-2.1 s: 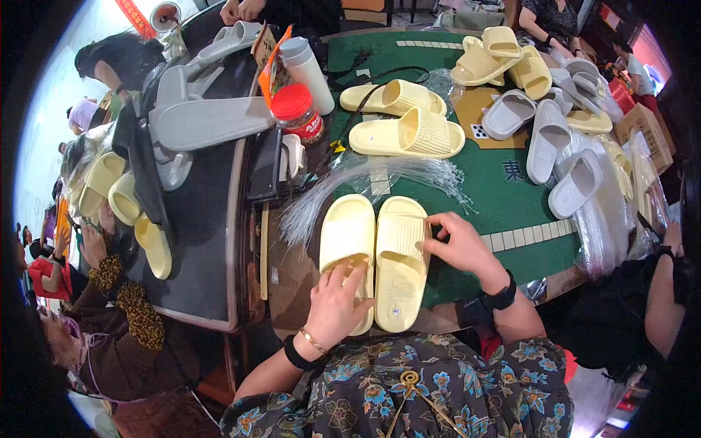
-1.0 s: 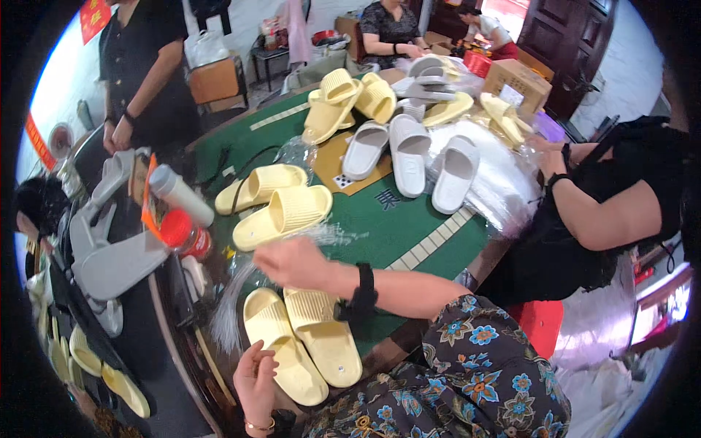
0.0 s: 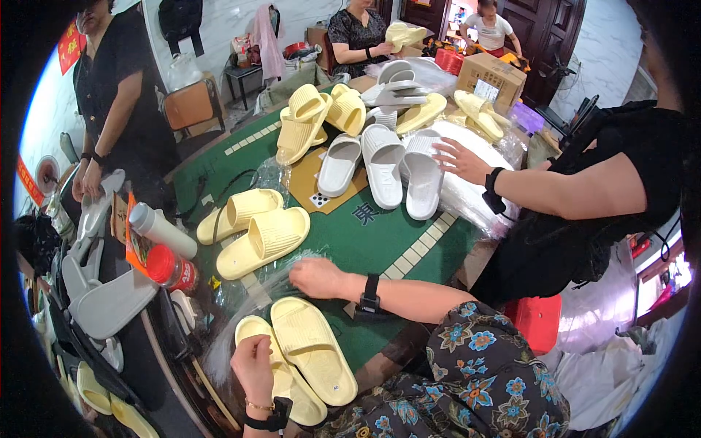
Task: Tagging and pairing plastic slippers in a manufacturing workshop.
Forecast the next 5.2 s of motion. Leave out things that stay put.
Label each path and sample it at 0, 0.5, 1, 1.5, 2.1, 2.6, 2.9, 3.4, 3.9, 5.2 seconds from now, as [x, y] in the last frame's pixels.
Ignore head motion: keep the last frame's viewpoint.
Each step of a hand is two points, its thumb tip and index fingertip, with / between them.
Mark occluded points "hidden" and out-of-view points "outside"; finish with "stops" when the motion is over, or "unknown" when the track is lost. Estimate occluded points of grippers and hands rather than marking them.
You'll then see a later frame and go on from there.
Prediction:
thin clear plastic tag tie: hidden hidden hidden [339, 259] [301, 338] [310, 393] [334, 410] [295, 361] [240, 353] [286, 308]
left hand: [264, 341]/[265, 340] [225, 346]/[228, 342] [267, 342]/[265, 339] [230, 326]/[223, 313] [269, 354]/[277, 342] [273, 399]/[283, 403] [312, 428]/[312, 433] [281, 380]/[279, 388] [235, 352]/[234, 354] [283, 306]/[281, 304]
right hand: [295, 284]/[298, 281] [281, 286]/[270, 273] [277, 337]/[277, 331] [333, 240]/[339, 238] [323, 335]/[323, 330] [344, 377]/[345, 373] [358, 389]/[359, 384] [328, 357]/[321, 350] [336, 323]/[329, 317] [316, 362]/[301, 342]

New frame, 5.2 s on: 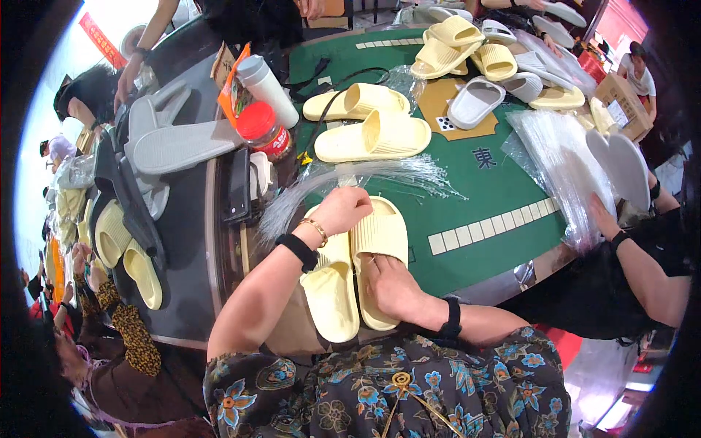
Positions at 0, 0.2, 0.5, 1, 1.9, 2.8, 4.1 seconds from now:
pale yellow slipper with size sticker: [379, 256] [380, 255] [384, 262] [391, 277] stops
thin clear plastic tag tie: [370, 214] [377, 219] [378, 228] [389, 240] [376, 240] [375, 241] [372, 255]
left hand: [369, 209]/[366, 207] [377, 211]/[374, 210] [377, 223]/[374, 222] [379, 232]/[375, 232] [378, 231]/[375, 229] [378, 230]/[375, 229] [377, 225]/[374, 224]
right hand: [371, 281]/[367, 254] [370, 279]/[367, 255] [377, 290]/[373, 266] [417, 248]/[414, 243] [368, 287]/[375, 282] [375, 308]/[375, 272] [393, 305]/[390, 291]

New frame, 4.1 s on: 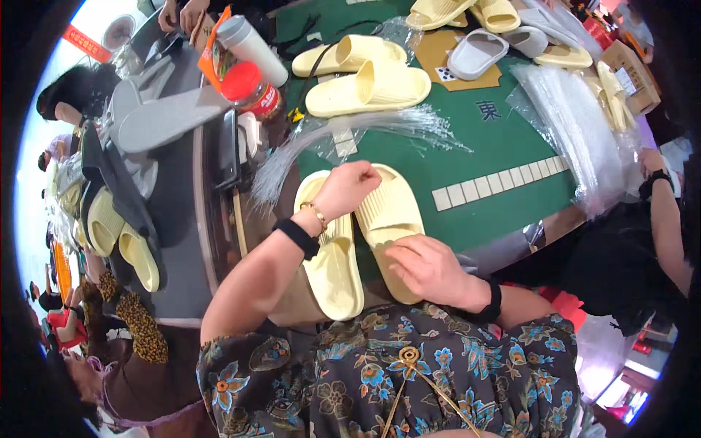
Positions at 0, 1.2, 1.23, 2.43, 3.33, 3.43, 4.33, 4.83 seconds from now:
pale yellow slipper with size sticker: [391, 231] [393, 226] [393, 225] [401, 218] stops
thin clear plastic tag tie: [372, 214] [375, 242] [374, 241] [374, 233] [374, 244] stops
left hand: [376, 181]/[373, 180] [376, 180]/[372, 179] [376, 180]/[372, 180] [369, 179]/[369, 180] [374, 191]/[384, 185] stops
right hand: [396, 267]/[392, 252] [387, 270]/[379, 277] [387, 264]/[379, 271] [383, 216]/[381, 218] stops

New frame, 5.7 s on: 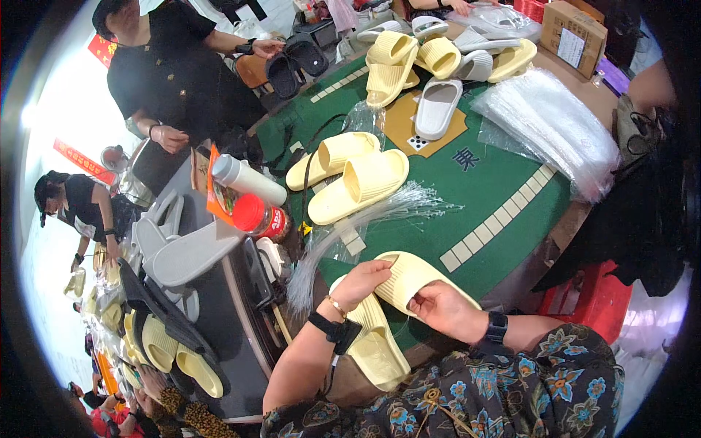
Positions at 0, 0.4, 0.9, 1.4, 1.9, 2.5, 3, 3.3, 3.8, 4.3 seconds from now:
left hand: [390, 273]/[398, 268] [390, 273]/[396, 272] [388, 272]/[395, 268] [388, 273]/[395, 267] [388, 271]/[395, 268] [390, 270]/[399, 263] [383, 266]/[390, 263] [368, 259]/[370, 253] [380, 274]/[392, 272] [374, 275]/[383, 275]
right hand: [417, 288]/[407, 279] [415, 280]/[398, 272] [428, 284]/[413, 275] [415, 282]/[400, 276] [413, 287]/[400, 280] [414, 285]/[401, 280] [416, 287]/[401, 280] [417, 284]/[402, 277] [417, 287]/[401, 279] [447, 291]/[434, 282]

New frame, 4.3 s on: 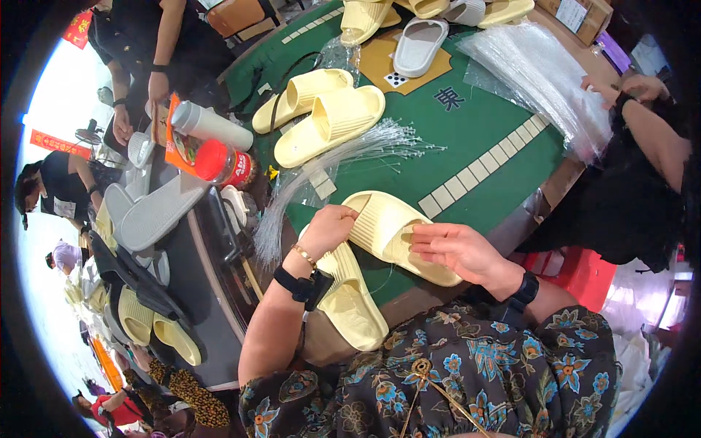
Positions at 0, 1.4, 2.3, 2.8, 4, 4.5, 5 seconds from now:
pale yellow slipper with size sticker: [401, 235] [400, 231] [395, 231] [394, 234] [397, 225] [394, 226] [399, 211]
thin clear plastic tag tie: [389, 272] [386, 267] [385, 262] hidden hidden [366, 260] [381, 259]
left hand: [347, 222]/[358, 222] [350, 219]/[355, 218] [321, 204]/[320, 201] [354, 360]/[363, 330] [175, 436]/[192, 367] unknown
right hand: [428, 242]/[413, 231] [394, 241]/[384, 242] [396, 240]/[385, 239] [402, 243]/[389, 240] [387, 271]/[403, 245] [375, 261]/[385, 251] [386, 239]/[402, 236]

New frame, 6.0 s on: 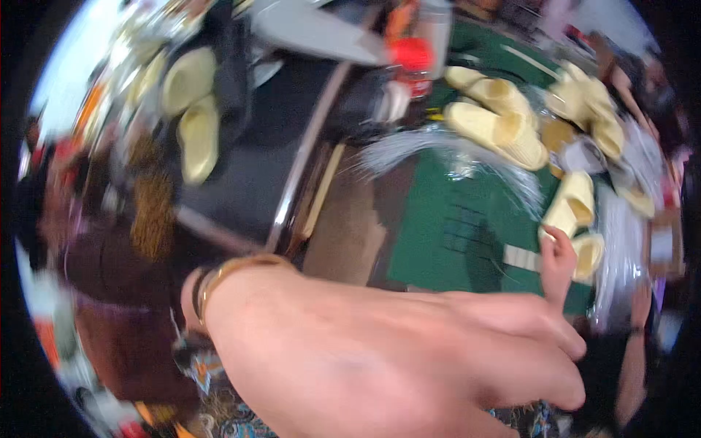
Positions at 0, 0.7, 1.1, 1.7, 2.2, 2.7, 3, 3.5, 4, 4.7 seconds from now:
thin clear plastic tag tie: hidden hidden hidden hidden hidden [463, 207] [487, 216] [476, 216] [468, 210] hidden
left hand: outside/[493, 419] outside/[256, 419] [236, 412]/[245, 389] [222, 372]/[235, 350] [229, 370]/[246, 352] [297, 323]/[304, 311] [319, 286]/[318, 286] [338, 275]/[345, 270] [336, 287]/[341, 283] [288, 292]/[288, 291]
right hand: [544, 237]/[544, 227] [486, 189]/[482, 180] [485, 204]/[481, 195] [477, 212]/[475, 204] [478, 215]/[476, 207] [482, 226]/[481, 218] [484, 235]/[484, 228] [483, 252]/[483, 247] [484, 244]/[483, 240] [260, 123]/[280, 106]

